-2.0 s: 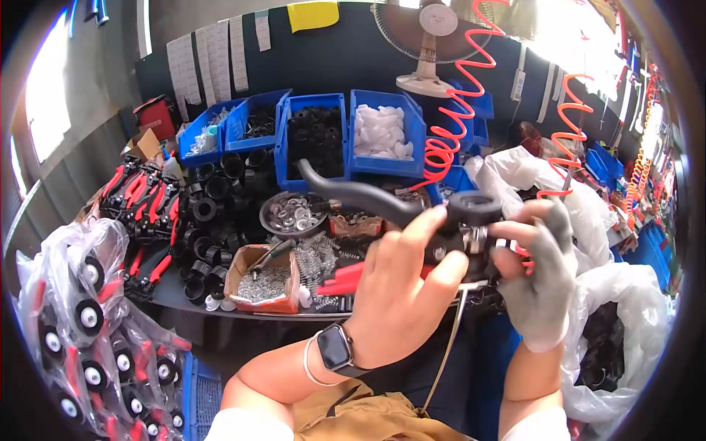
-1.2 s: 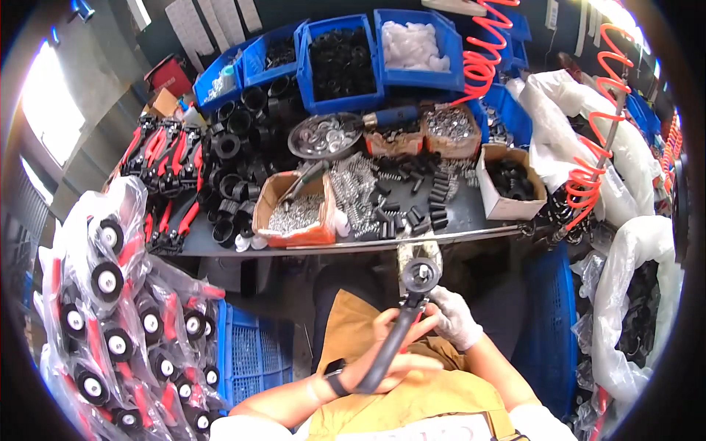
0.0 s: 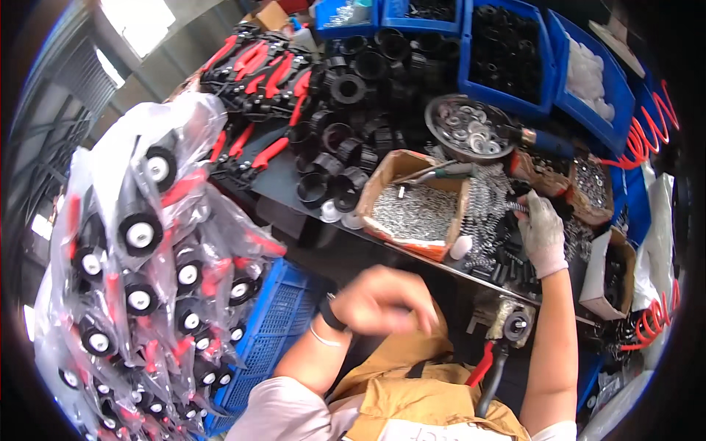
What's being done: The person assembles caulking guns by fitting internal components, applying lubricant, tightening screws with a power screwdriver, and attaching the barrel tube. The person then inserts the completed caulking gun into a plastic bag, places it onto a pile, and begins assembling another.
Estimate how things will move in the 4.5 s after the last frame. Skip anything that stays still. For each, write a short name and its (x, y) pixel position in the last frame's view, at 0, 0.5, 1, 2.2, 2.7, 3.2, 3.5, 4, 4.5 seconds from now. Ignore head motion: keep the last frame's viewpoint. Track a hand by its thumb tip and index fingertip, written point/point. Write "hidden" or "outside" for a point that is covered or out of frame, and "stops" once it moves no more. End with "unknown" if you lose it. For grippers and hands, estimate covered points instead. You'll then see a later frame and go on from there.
metal coil spring: (516, 206) (521, 220) (574, 276) hidden hidden hidden hidden hidden hidden
black ribbed barrel collar: hidden hidden (252, 114) (509, 293) (522, 324) stops
small white squeeze bottle: (461, 247) (461, 247) (461, 247) (461, 247) (461, 247) (470, 241) (520, 263) (577, 282) (558, 317)
black threaded plug: hidden hidden hidden hidden hidden hidden hidden (517, 73) (521, 318)
left hand: (412, 329)/(426, 321) (278, 140)/(278, 138) (241, 126)/(244, 124) (489, 312)/(482, 287) (504, 344)/(511, 286) (498, 89)/(496, 84) (500, 92)/(500, 84) (513, 71)/(511, 57) (517, 339)/(524, 305)
right hand: (524, 214)/(527, 202) (533, 228)/(535, 217) (563, 287)/(574, 269) (506, 346)/(532, 317) (546, 316)/(560, 287) (473, 252)/(473, 226) (516, 278)/(521, 255) (565, 291)/(579, 270) (559, 314)/(571, 302)

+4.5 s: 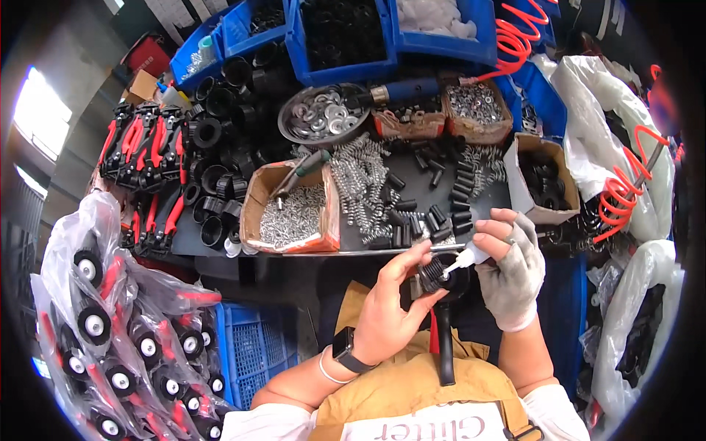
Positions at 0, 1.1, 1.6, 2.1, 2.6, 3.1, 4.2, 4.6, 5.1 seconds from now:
black and red caulking gun: (443, 311) (443, 311) (443, 311) (443, 311) (443, 311) (443, 311) (442, 327) stops
small white squeeze bottle: (471, 256) (480, 281) (479, 286) (443, 240) (341, 230) stops
black threaded plug: (432, 272) (440, 289) (436, 293) (433, 296) (386, 293) (451, 274) stops
blue-handled pneumatic ratchet: (404, 90) (404, 90) (404, 90) (404, 90) (404, 90) (400, 96) (501, 267) (504, 280) (507, 275)
left hand: (441, 294)/(427, 259) (438, 310)/(432, 273) (434, 307)/(442, 300) (431, 314)/(423, 290) (391, 313)/(368, 276) (450, 283)/(455, 257) (461, 309)/(455, 240) (473, 296)/(434, 264) (473, 296)/(435, 265)
right hand: (479, 250)/(479, 235) (493, 278)/(488, 272) (491, 285)/(485, 279) (442, 257)/(444, 222) (366, 227)/(352, 186) (394, 109)/(382, 84) (503, 296)/(501, 263) (499, 308)/(505, 275) (504, 300)/(500, 266)

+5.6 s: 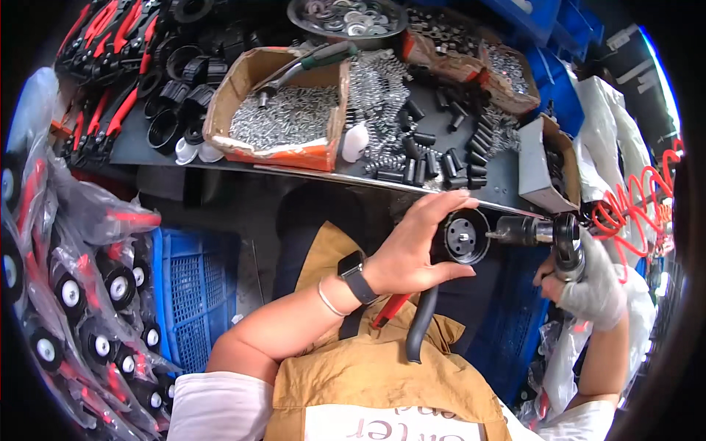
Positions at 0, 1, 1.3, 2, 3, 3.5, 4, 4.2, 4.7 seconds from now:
black and red caulking gun: (430, 292) (434, 290) (420, 298) (432, 297) (433, 280) (443, 270) stops
black threaded plug: (462, 237) hidden hidden hidden (446, 231) (469, 231) stops
blue-handled pneumatic ratchet: (565, 245) (517, 228) (461, 254) (430, 19) (438, 21) stops
left hand: (464, 274)/(463, 195) (472, 269)/(457, 206) (471, 261)/(477, 199) (480, 251)/(488, 214) (459, 235)/(471, 210) (507, 12)/outside (497, 2)/(493, 1) outside outside
right hand: (542, 285)/(542, 244) (525, 254)/(522, 228) (503, 263)/(484, 220) (456, 34)/outside (524, 118)/(527, 119) (521, 90)/(524, 92) (483, 242)/(492, 233) (481, 248)/(492, 238) (538, 260)/(504, 224)

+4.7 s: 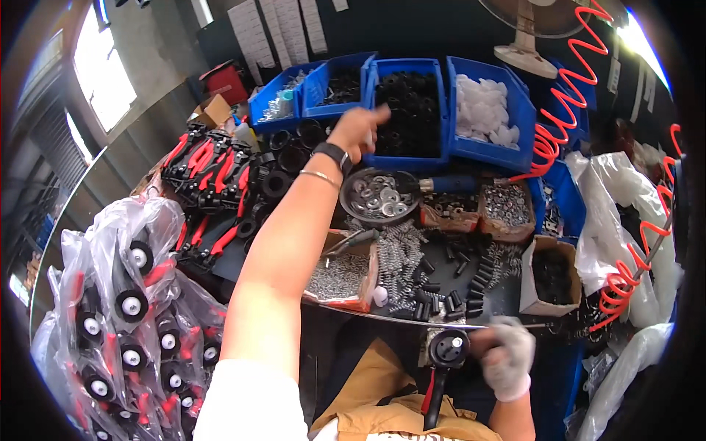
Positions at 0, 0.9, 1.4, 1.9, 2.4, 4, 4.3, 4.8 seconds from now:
white plastic plunger disc: hidden hidden hidden (427, 344) (424, 345) (455, 342) (454, 341) (449, 345)
large metal washer: hidden hidden (459, 277) (456, 340) (441, 341) hidden hidden hidden
left hand: (388, 107)/(380, 122) (363, 193)/(363, 175) (455, 293)/(464, 263) (453, 355)/(459, 327) (448, 350)/(452, 326) (465, 364)/(463, 319) (457, 353)/(448, 307) (450, 347)/(443, 299)
right hand: (479, 362)/(475, 340) (469, 338)/(472, 336) (499, 318)/(493, 332) (506, 204)/(509, 200) (515, 212)/(515, 208) (468, 357)/(466, 345) (467, 364)/(460, 342) (468, 358)/(452, 349)

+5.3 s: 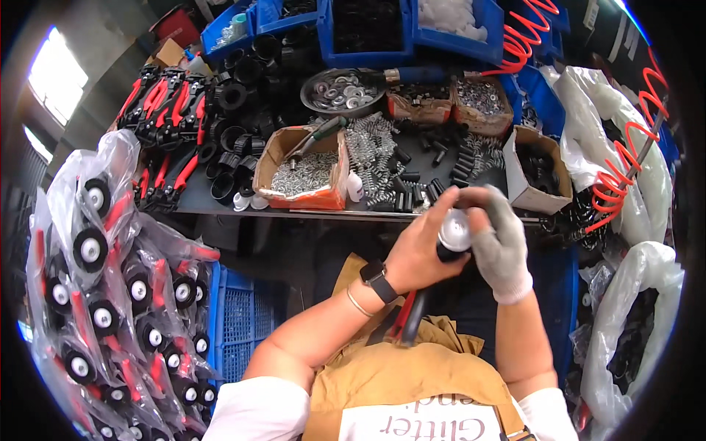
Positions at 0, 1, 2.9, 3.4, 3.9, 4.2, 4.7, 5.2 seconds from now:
black and red caulking gun: (421, 295) (465, 145) (406, 192) (424, 210) (517, 240) (512, 278) (503, 261) (478, 238)
black ribbed barrel collar: (451, 249) (453, 116) (378, 153) (401, 177) (514, 210) (510, 257) (491, 238) (460, 211)
white plastic plunger disc: (455, 230) outside (263, 9) (253, 18) (379, 39) (358, 27) outside (388, 8)
black plastic housing half: hidden hidden hidden hidden (582, 273) (570, 297) hidden hidden
left hand: (463, 259)/(448, 188) (469, 216)/(435, 172) (453, 246)/(444, 255) (460, 263)/(453, 273) (514, 298)/(519, 296) (520, 321)/(507, 327) (502, 298)/(517, 237) (483, 277)/(488, 230)
right hand: (465, 219)/(468, 190) (540, 290)/(510, 283) (608, 185)/(615, 175) (616, 182)/(626, 181) (589, 294)/(603, 259) (561, 299)/(592, 279) (621, 335)/(626, 339) (627, 339)/(633, 345)

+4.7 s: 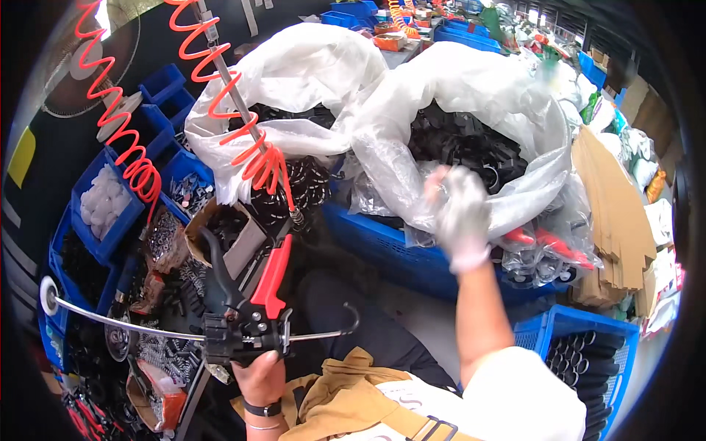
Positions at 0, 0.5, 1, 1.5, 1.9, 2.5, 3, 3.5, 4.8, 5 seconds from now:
black and red caulking gun: (248, 331) (223, 338) (240, 328) (241, 338) (195, 351) (197, 352) (191, 362) (212, 366) (209, 347) (209, 347)
black ribbed barrel collar: (217, 337) (191, 346) (209, 339) (182, 343) (169, 344) (171, 347) (165, 357) (185, 354) (185, 339) (185, 339)
white plastic plunger disc: (49, 295) (62, 331) (65, 337) (55, 357) (74, 279) (75, 300) (72, 298) (110, 280) stops
black plastic housing half: hidden (465, 150) (269, 335) (239, 347) (201, 361) (206, 361) (198, 370) (217, 374) (217, 354) (217, 354)
white sack of black parts: (463, 141) (463, 141) (463, 141) (463, 141) (459, 145) (450, 112) (448, 144) (450, 156) (409, 209) (409, 209)
pneumatic screwdriver on coiled hose: (297, 220) (297, 220) (297, 220) (297, 220) (297, 220) (297, 220) (297, 220) hidden (385, 235) (355, 268)
left hand: (271, 351)/(234, 310) (248, 356)/(223, 325) (233, 369)/(252, 317) (246, 361)/(235, 336) (185, 355)/(192, 340) (188, 356)/(198, 342) (181, 361)/(188, 344) (196, 359)/(208, 347) (127, 388)/(127, 386) (133, 382)/(131, 380)
right hand: (427, 193)/(438, 185) (463, 158)/(476, 148) (309, 339)/(289, 307) (365, 259)/(357, 230) (515, 102)/(501, 109) (513, 84)/(504, 79) (491, 107)/(484, 96) (474, 144)/(479, 127) (382, 263)/(378, 235) (359, 301)/(346, 248)

